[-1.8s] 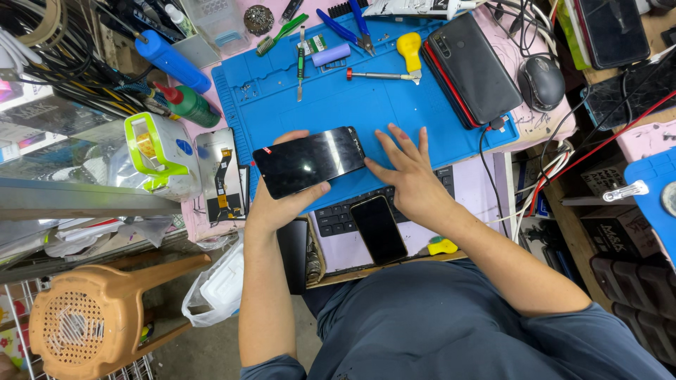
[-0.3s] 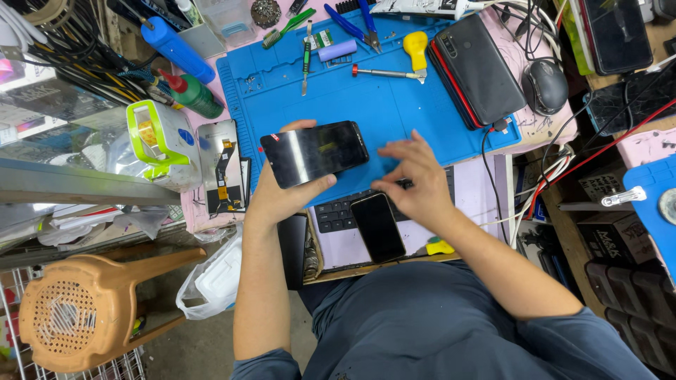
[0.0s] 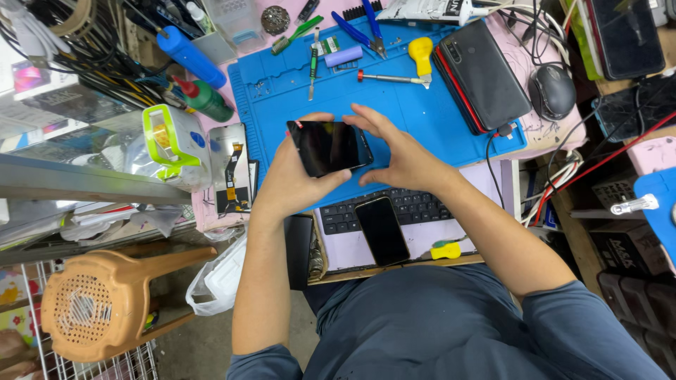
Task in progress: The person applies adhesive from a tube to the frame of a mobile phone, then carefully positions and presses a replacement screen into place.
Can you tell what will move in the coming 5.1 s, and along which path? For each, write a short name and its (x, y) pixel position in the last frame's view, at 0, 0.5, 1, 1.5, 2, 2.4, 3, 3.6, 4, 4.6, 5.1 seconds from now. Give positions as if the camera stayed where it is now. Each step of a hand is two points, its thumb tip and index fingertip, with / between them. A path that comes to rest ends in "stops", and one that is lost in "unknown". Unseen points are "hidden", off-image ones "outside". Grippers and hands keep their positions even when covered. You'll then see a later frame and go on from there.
black replacement phone screen: (330, 146) (350, 132) (392, 138) (435, 130) (439, 129) (439, 126) (432, 126) stops
black phone body with silver inner frame: (332, 153) (324, 158) (365, 161) (383, 157) (383, 157) (383, 157) (371, 158) stops
left hand: (346, 178)/(328, 120) (317, 194)/(297, 129) (356, 197)/(344, 133) (370, 141)/(394, 118) (384, 142)/(415, 129) (352, 147)/(381, 137) (344, 204)/(327, 150) (340, 194)/(322, 148) (338, 193)/(322, 162) (331, 193)/(315, 175) (337, 188)/(327, 179)
right hand: (360, 189)/(354, 106) (369, 173)/(351, 89) (411, 177)/(395, 97) (423, 177)/(417, 114) (427, 173)/(433, 95) (426, 172)/(433, 91) (422, 174)/(426, 90) (415, 174)/(418, 101) (415, 176)/(421, 96) (417, 175)/(428, 93) (420, 174)/(427, 92)

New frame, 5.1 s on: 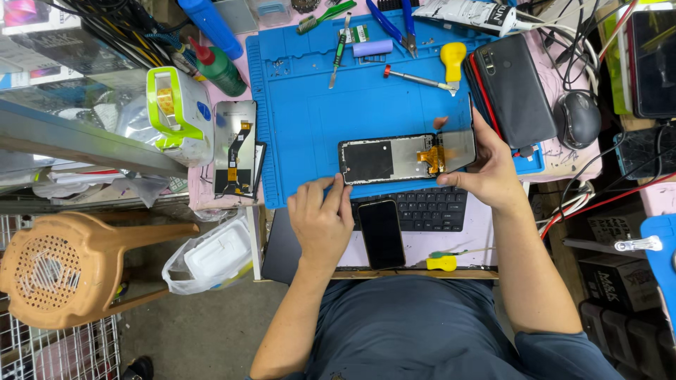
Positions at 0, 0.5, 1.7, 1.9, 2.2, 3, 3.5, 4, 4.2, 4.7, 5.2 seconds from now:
black replacement phone screen: (458, 139) (458, 139) (459, 139) (461, 139) (460, 138) (453, 147) (448, 153) (447, 145) (448, 145) (446, 146) (455, 148)
left hand: (349, 187)/(340, 176) (369, 210)/(342, 184) (362, 213)/(364, 185) (351, 213)/(354, 185) (332, 208)/(331, 179) (446, 200)/(500, 120) (443, 177)/(464, 112) (422, 174)/(449, 98) (422, 175)/(449, 100) (422, 175)/(449, 96) (444, 173)/(471, 90)
right hand: (438, 185)/(459, 101) (438, 184)/(460, 101) (436, 183)/(455, 105) (437, 184)/(449, 116) (436, 183)/(447, 118) (440, 185)/(455, 113) (442, 190)/(463, 106) (480, 148)/(473, 146) (487, 155)/(483, 155) (485, 163)/(487, 188) (471, 168)/(482, 126)

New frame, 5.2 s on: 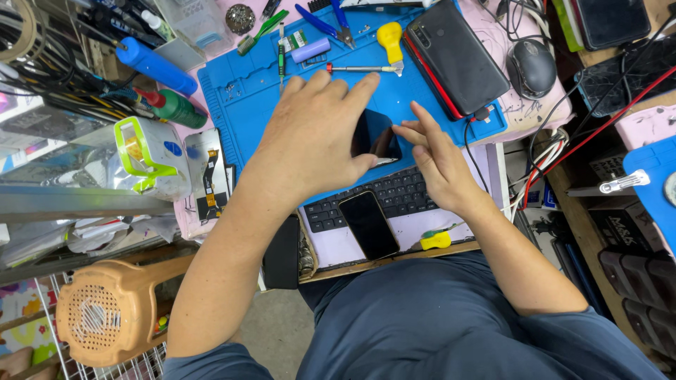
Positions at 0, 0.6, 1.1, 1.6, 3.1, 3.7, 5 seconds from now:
black replacement phone screen: (373, 135) (370, 137) (368, 136) (366, 139) (351, 151) (351, 150) (299, 49)
black phone body with silver inner frame: (378, 159) (378, 159) (378, 159) (378, 159) (355, 154) (358, 154) (314, 52)
left hand: (373, 161)/(370, 77) (369, 165)/(368, 80) (365, 166)/(364, 82) (362, 170)/(360, 88) (337, 188)/(326, 120) (345, 190)/(329, 126) (290, 53)/(288, 59)
right hand: (416, 147)/(415, 103) (414, 153)/(413, 107) (415, 151)/(415, 108) (412, 152)/(410, 112) (411, 156)/(395, 112) (385, 159)/(394, 110) (316, 67)/(308, 63)

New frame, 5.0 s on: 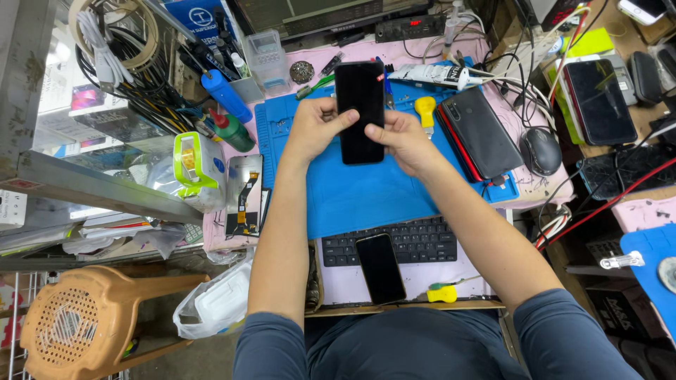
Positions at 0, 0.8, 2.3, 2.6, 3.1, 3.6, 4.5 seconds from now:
black replacement phone screen: (360, 112) (370, 123) (382, 131) (382, 139) (385, 136) (368, 109) (387, 81)
black phone body with silver inner frame: (360, 114) (368, 112) (380, 115) (380, 125) (383, 121) (366, 96) (381, 72)
left hand: (354, 114)/(349, 118) (357, 88)/(342, 105) (369, 93)/(366, 100) (367, 91)/(349, 113) (348, 69)/(353, 90) (344, 72)/(342, 91) (384, 101)/(362, 116)
right hand: (371, 128)/(364, 124) (380, 118)/(372, 109) (390, 101)/(382, 99) (386, 104)/(379, 104) (392, 99)/(385, 99) (382, 106)/(374, 99) (396, 90)/(385, 91)

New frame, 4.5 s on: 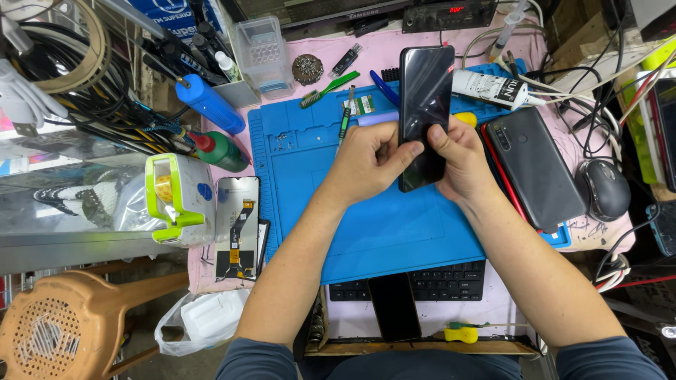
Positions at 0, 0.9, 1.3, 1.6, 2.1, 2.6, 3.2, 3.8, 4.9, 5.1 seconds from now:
black replacement phone screen: (425, 116) (409, 128) (413, 129) (418, 124) (408, 127) (390, 118) (376, 112) (391, 124) (420, 100) (413, 98)
black phone body with silver inner frame: (423, 117) (408, 129) (411, 130) (416, 125) (408, 128) (390, 119) (376, 113) (390, 125) (420, 101) (413, 99)
left hand: (420, 146)/(388, 162) (396, 125)/(377, 147) (389, 124)/(379, 149) (396, 139)/(378, 150) (383, 113)/(375, 143) (365, 104)/(365, 120) (343, 85)/(341, 113) (346, 93)/(351, 114) (397, 128)/(375, 148) (385, 112)/(372, 137)
right hand: (435, 127)/(418, 122) (420, 141)/(402, 130) (425, 138)/(404, 130) (430, 135)/(409, 128) (415, 142)/(401, 131) (413, 126)/(397, 121) (399, 109)/(392, 126) (402, 105)/(388, 100) (433, 82)/(422, 75) (434, 78)/(415, 85)

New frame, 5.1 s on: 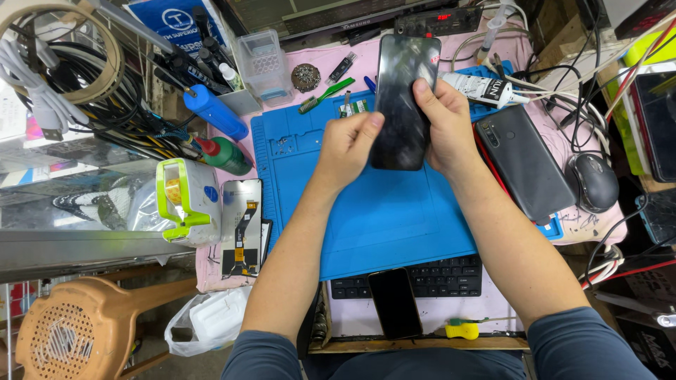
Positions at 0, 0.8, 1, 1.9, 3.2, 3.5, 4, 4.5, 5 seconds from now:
black replacement phone screen: (405, 102) (406, 66) (409, 63) (431, 81) (425, 87) (424, 90) (420, 90) (413, 95) (411, 97)
black phone body with silver inner frame: (405, 103) (406, 68) (409, 65) (431, 83) (425, 89) (424, 91) (421, 92) (413, 97) (410, 98)
left hand: (378, 116)/(368, 141) (367, 108)/(363, 136) (363, 108)/(365, 132) (379, 125)/(372, 98) (397, 152)/(374, 74) (387, 149)/(370, 86) (383, 128)/(367, 83) (387, 141)/(374, 90) (400, 150)/(382, 80)
right hand: (423, 83)/(406, 90) (393, 106)/(393, 105) (397, 102)/(396, 101) (395, 109)/(396, 93) (398, 112)/(391, 95) (394, 118)/(388, 104) (391, 111)/(385, 101) (390, 123)/(386, 117) (398, 117)/(385, 105)

